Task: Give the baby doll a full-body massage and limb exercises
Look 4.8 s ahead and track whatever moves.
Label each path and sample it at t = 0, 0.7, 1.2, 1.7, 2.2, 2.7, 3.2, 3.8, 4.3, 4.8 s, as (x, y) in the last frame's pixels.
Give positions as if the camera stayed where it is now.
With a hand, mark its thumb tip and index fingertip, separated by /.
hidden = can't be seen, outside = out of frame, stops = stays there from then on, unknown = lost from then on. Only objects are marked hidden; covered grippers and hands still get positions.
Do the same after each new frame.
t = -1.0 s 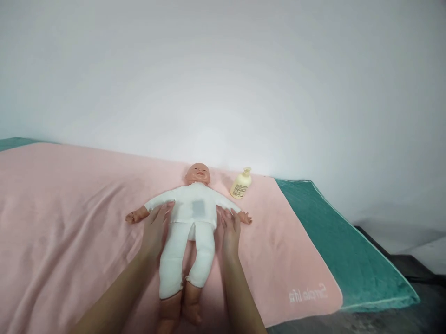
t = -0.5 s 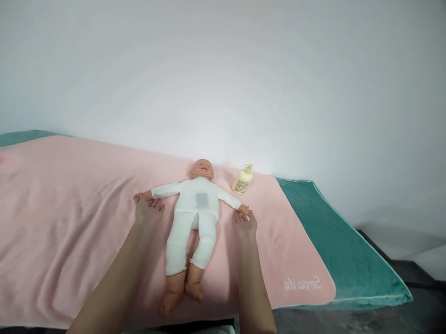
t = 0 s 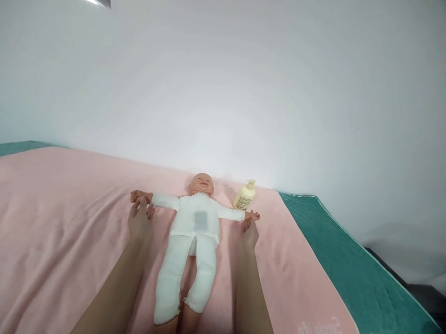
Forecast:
left hand: (147, 197)/(149, 195) (194, 223)/(199, 217) unknown
right hand: (252, 214)/(250, 212) (212, 226)/(207, 215) (244, 216)/(250, 209) (251, 219)/(253, 216) (211, 226)/(209, 218) (211, 225)/(209, 218) (249, 218)/(251, 214) (221, 221)/(224, 211) (211, 226)/(207, 221) (250, 217)/(251, 214)

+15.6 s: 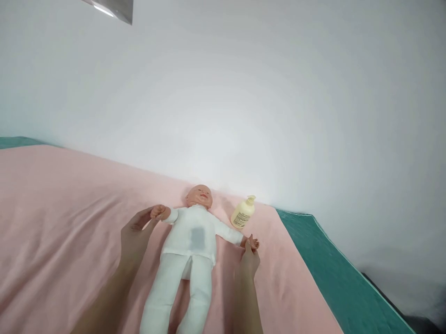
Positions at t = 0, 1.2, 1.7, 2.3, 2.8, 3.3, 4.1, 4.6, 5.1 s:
right hand: (247, 235)/(247, 233) (250, 235)/(252, 232) (246, 235)/(251, 229) (204, 247)/(202, 237) (252, 238)/(254, 235) (251, 238)/(251, 235) (206, 247)/(202, 239) (249, 238)/(248, 234) (245, 237)/(250, 232)

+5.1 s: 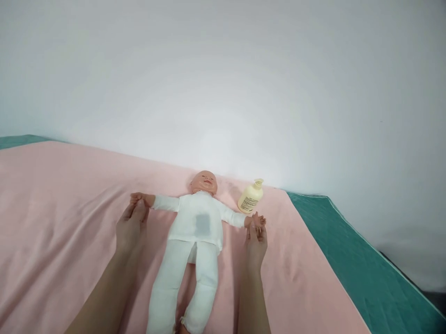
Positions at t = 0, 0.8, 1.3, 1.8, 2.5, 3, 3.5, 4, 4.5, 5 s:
left hand: (144, 204)/(145, 199) (192, 227)/(201, 224) (160, 204)/(158, 197) (137, 198)/(144, 197) (188, 176)/(185, 187) (187, 175)/(183, 178) (150, 239)/(151, 223) (146, 243)/(145, 229) (166, 178)/(165, 171) (184, 179)/(185, 180)
right hand: (254, 222)/(259, 217) (212, 233)/(207, 222) (252, 223)/(256, 218) (260, 224)/(257, 223) (232, 181)/(225, 185) (229, 190)/(229, 186) (234, 253)/(234, 233) (238, 252)/(239, 235) (239, 193)/(236, 187) (229, 185)/(223, 189)

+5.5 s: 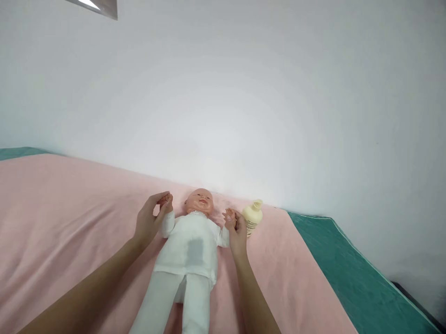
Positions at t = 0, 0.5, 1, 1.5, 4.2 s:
left hand: (168, 202)/(167, 193) (130, 265)/(132, 252) (129, 253)/(122, 238) (165, 191)/(163, 190) (181, 192)/(180, 200)
right hand: (229, 215)/(231, 209) (223, 291)/(221, 268) (237, 268)/(237, 250) (234, 205)/(229, 203) unknown

